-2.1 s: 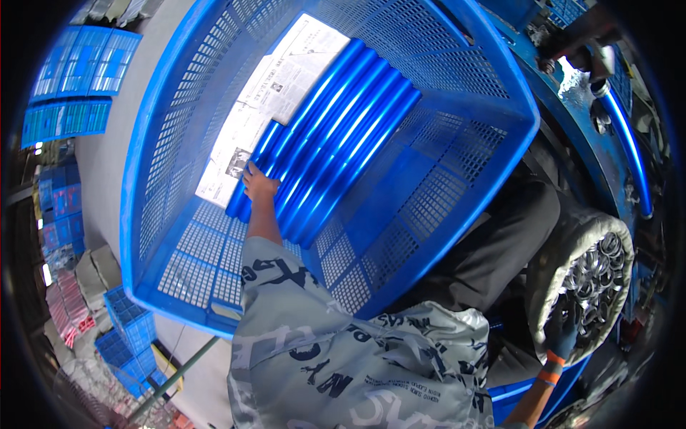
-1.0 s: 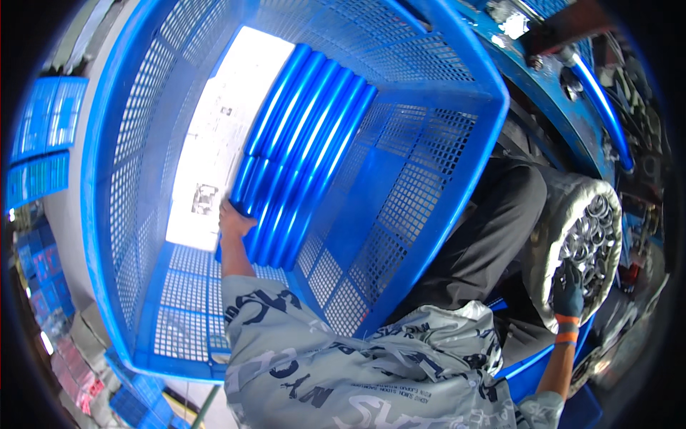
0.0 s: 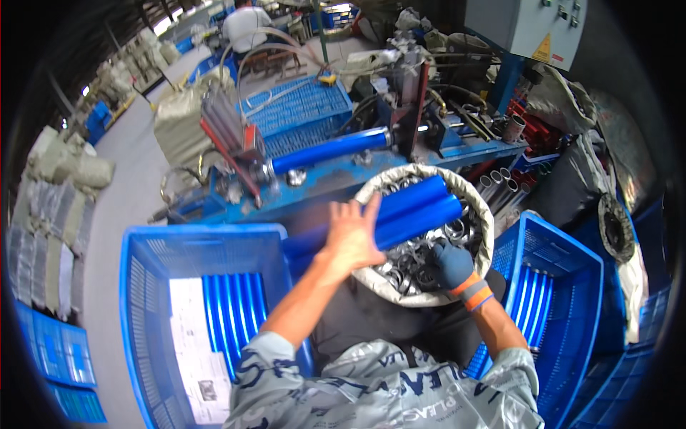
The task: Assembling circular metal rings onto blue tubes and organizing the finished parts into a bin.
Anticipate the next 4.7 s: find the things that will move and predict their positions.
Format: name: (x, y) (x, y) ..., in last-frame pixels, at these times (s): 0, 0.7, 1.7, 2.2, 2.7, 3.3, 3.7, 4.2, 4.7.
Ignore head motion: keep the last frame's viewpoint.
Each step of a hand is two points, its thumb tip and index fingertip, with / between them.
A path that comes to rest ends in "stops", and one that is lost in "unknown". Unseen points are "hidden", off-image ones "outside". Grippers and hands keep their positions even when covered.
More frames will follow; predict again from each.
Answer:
blue tube: (362, 220) (395, 227) (402, 263) (409, 269) (372, 288) (368, 290) (363, 291) (328, 269) (360, 274)
blue tube: (375, 237) (398, 226) stops
silver metal ring: hidden hidden (429, 275) (426, 273) (451, 265) (439, 265) (432, 265) (224, 225) (272, 274)
left hand: (373, 256)/(370, 197) (389, 253)/(401, 212) (420, 312)/(415, 279) (422, 307)/(413, 276) (362, 307)/(373, 273) (360, 303)/(371, 275) (359, 304)/(368, 275) (310, 259)/(314, 246) (326, 272)/(340, 260)
right hand: (430, 267)/(434, 255) (448, 272)/(453, 246) (441, 284)/(433, 252) (427, 283)/(427, 251) (461, 273)/(448, 241) (443, 280)/(438, 250) (435, 278)/(432, 249) (437, 287)/(444, 282) (450, 277)/(446, 265)

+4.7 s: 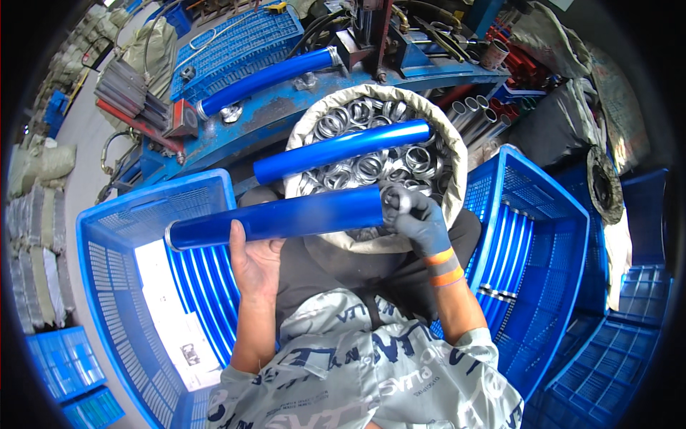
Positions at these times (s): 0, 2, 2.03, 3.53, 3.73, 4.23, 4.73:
blue tube with ringed ends: (266, 78) (266, 78) (266, 78) (593, 187) (579, 289) (479, 327) (473, 325)
blue tube: (277, 219) (233, 204) (232, 205) (258, 83) (263, 79) stops
blue tube: (341, 148) (341, 148) (341, 148) (341, 148) (341, 148) (345, 137) (343, 130)
silver metal ring: (171, 236) (142, 233) (141, 234) (189, 116) hidden hidden hidden
silver metal ring: (396, 201) (331, 176) (329, 177) (333, 61) (328, 55) hidden hidden
left hand: (231, 223)/(252, 204) (206, 213)/(220, 193) (206, 214)/(220, 194) (257, 74)/(261, 85) (249, 76)/(256, 87) (306, 136)/(296, 112) (332, 149)/(332, 113)
right hand: (398, 218)/(393, 201) (329, 188)/(329, 153) (328, 188)/(327, 154) (568, 248)/(590, 235) (547, 304)/(560, 295) (457, 353)/(465, 353) (497, 288)/(508, 282)

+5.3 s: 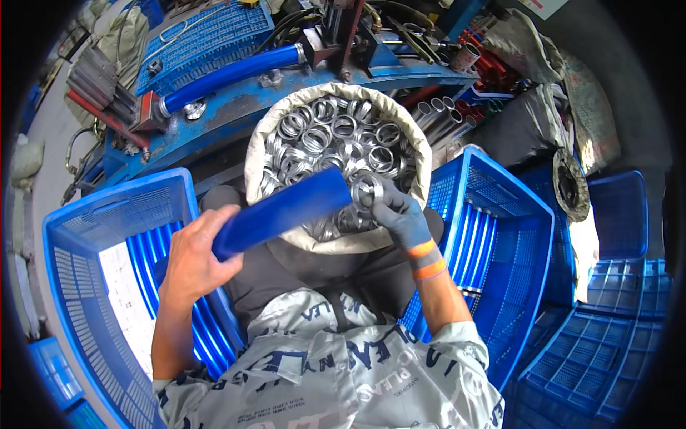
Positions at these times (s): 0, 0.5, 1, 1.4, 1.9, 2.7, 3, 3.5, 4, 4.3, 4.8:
blue tube: (230, 75) (230, 75) (230, 75) (230, 75) (230, 75) (230, 75) (225, 74) (254, 17) (547, 134) (536, 161) (509, 293)
blue tube: (263, 220) (256, 236) (247, 211) (230, 208) (229, 207) (84, 169) (88, 178) (80, 197) (216, 72) (223, 76) (213, 77)
silver metal ring: (164, 106) (164, 106) (164, 106) (164, 106) (164, 106) (164, 106) (164, 105) outside hidden (607, 84) (539, 260)
silver metal ring: (300, 55) (300, 55) (300, 55) (300, 55) (300, 55) (300, 55) (303, 47) (350, 107) (413, 208) (427, 237) hidden
silver metal ring: (366, 191) (350, 212) (284, 168) (110, 218) (113, 231) (39, 174) (64, 162) (38, 221) (141, 116) (155, 116) hidden
silver metal ring: hidden hidden (384, 158) (369, 184) (348, 189) (151, 170) (131, 198) (133, 170) (303, 41) (296, 51) hidden
left hand: (237, 248)/(236, 207) (234, 258)/(244, 217) (240, 256)/(220, 215) (185, 217)/(199, 187) (202, 214)/(214, 191) (126, 162)/(113, 155) (126, 172)/(115, 171) (111, 176)/(107, 178) (212, 62)/(219, 72) (222, 65)/(227, 79) (207, 72)/(217, 79)
right hand: (368, 213)/(363, 205) (352, 235)/(351, 186) (386, 178)/(386, 168) (390, 190)/(368, 171) (351, 210)/(353, 171) (318, 100)/(312, 90) (253, 67)/(251, 37) (270, 64)/(280, 31) (484, 188)/(481, 137) (483, 212)/(487, 173) (491, 317)/(505, 313)

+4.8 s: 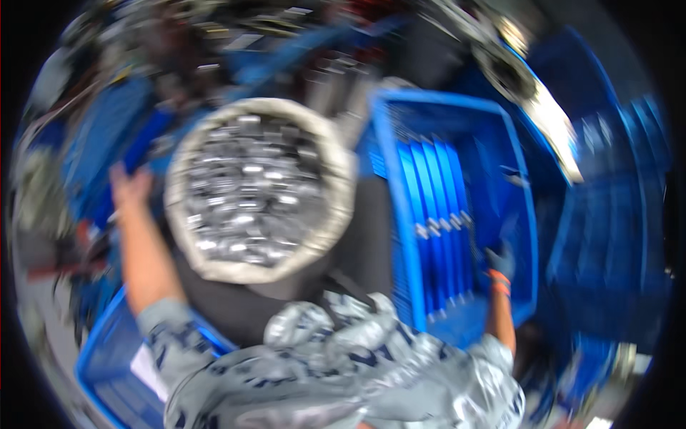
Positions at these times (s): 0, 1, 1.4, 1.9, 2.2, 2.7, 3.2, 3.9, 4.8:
blue tube: (499, 220) (457, 273) hidden hidden hidden hidden hidden hidden hidden
blue tube: (129, 163) (142, 149) stops
blue tube: hidden hidden hidden hidden (241, 410) (245, 398) (249, 390) (146, 295) (182, 261)
blue tube: hidden hidden hidden hidden hidden (257, 381) (262, 369) (210, 235) (220, 201)
left hand: (122, 161)/(135, 159) (155, 299)/(154, 298) (256, 373)/(251, 380) (242, 391)/(236, 402) (239, 396)/(227, 405) (255, 386)/(235, 396) (265, 378)/(246, 391) (195, 293)/(137, 254) (210, 261)/(180, 219)
right hand: (490, 250)/(504, 240) (453, 212)/(457, 208) (321, 196)/(310, 171) (277, 236)/(265, 220) (275, 235)/(270, 223) (278, 231)/(275, 221) (293, 217)/(274, 205) (305, 209)/(288, 187) (343, 192)/(321, 189)

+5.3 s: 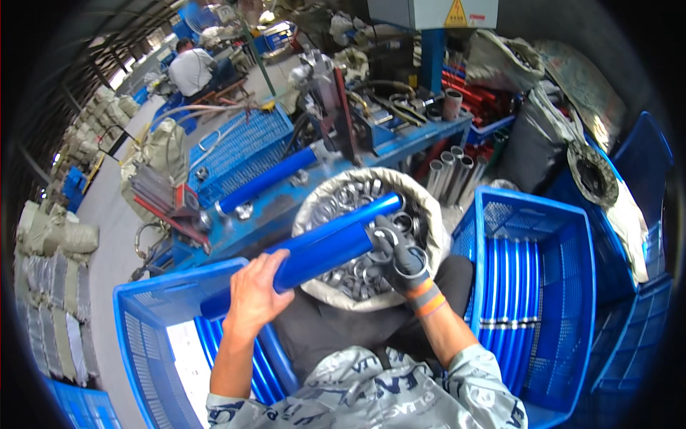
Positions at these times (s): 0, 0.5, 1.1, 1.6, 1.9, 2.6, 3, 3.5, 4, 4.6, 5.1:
blue tube: (268, 178) (268, 178) (268, 178) (268, 178) (268, 178) (268, 178) (268, 178) (268, 178) (281, 173) (489, 132) (491, 160)
blue tube: (298, 268) (291, 278) (258, 246) (283, 273) (278, 275) (270, 273) (262, 271) (247, 260) (221, 259) (259, 180) (265, 181)
blue tube: (322, 235) (337, 229) stops
silver metal ring: (219, 209) (219, 209) (219, 209) (219, 209) (219, 209) (219, 209) (219, 209) (219, 209) (234, 199) (493, 18) (485, 60)
silver metal ring: (319, 151) (319, 151) (319, 151) (319, 151) (319, 151) (319, 151) (319, 151) (319, 151) (334, 148) (442, 233) (456, 265)
silver metal ring: (377, 236) (378, 251) (245, 190) (192, 294) (190, 295) (191, 292) (188, 294) (194, 296) (176, 300) (211, 212) (219, 214)
silver metal ring: (383, 254) (401, 278) (391, 252) (377, 252) (372, 257) (367, 256) (359, 254) (307, 231) (284, 229) (319, 155) (324, 157)
left hand: (289, 290)/(288, 254) (288, 297)/(295, 262) (284, 276)/(270, 256) (256, 280)/(268, 267) (256, 282)/(267, 269) (255, 280)/(264, 269) (253, 280)/(260, 266) (224, 274)/(240, 263) (216, 279)/(223, 269) (262, 173)/(266, 182) (267, 175)/(273, 186)
right hand: (402, 242)/(382, 223) (380, 272)/(378, 229) (387, 246)/(384, 247) (380, 259)/(370, 255) (365, 276)/(367, 238) (356, 278)/(356, 236) (348, 272)/(348, 234) (327, 215)/(324, 184) (299, 169)/(289, 149) (453, 193)/(460, 168) (472, 224)/(478, 205)

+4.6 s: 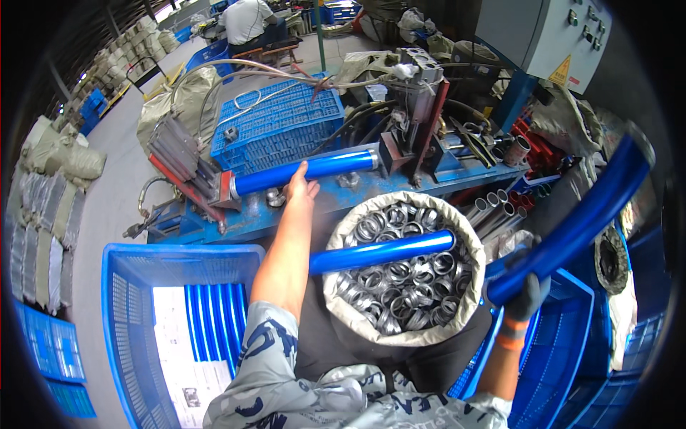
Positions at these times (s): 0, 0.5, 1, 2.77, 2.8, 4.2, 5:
blue tube: (579, 227) (563, 245) (529, 414) hidden hidden hidden hidden
blue tube: (304, 171) (310, 172) (308, 157) (317, 175) stops
blue tube: (377, 253) (377, 253) (377, 253) (310, 311) (312, 314) (257, 314) (311, 310)
silver metal ring: (640, 143) (604, 160) (555, 382) hidden hidden hidden hidden
silver metal ring: (490, 294) (488, 323) hidden hidden hidden hidden hidden
silver metal ring: (234, 187) (243, 191) hidden (255, 199) stops
silver metal ring: hidden hidden hidden (406, 278) (404, 279) (230, 244) (212, 314)
silver metal ring: hidden hidden hidden hidden hidden (384, 260) (414, 304)
left hand: (307, 160)/(306, 170) (312, 165)/(312, 176) (309, 164)/(308, 179) (304, 331)/(295, 297) (308, 334)/(302, 299) (279, 343)/(266, 306) (268, 311)/(280, 289)
right hand: (529, 275)/(535, 244) (527, 301)/(532, 279) outside/(525, 427) (414, 277)/(412, 266) (417, 275)/(414, 264) (384, 276)/(377, 266) (412, 322)/(419, 271)

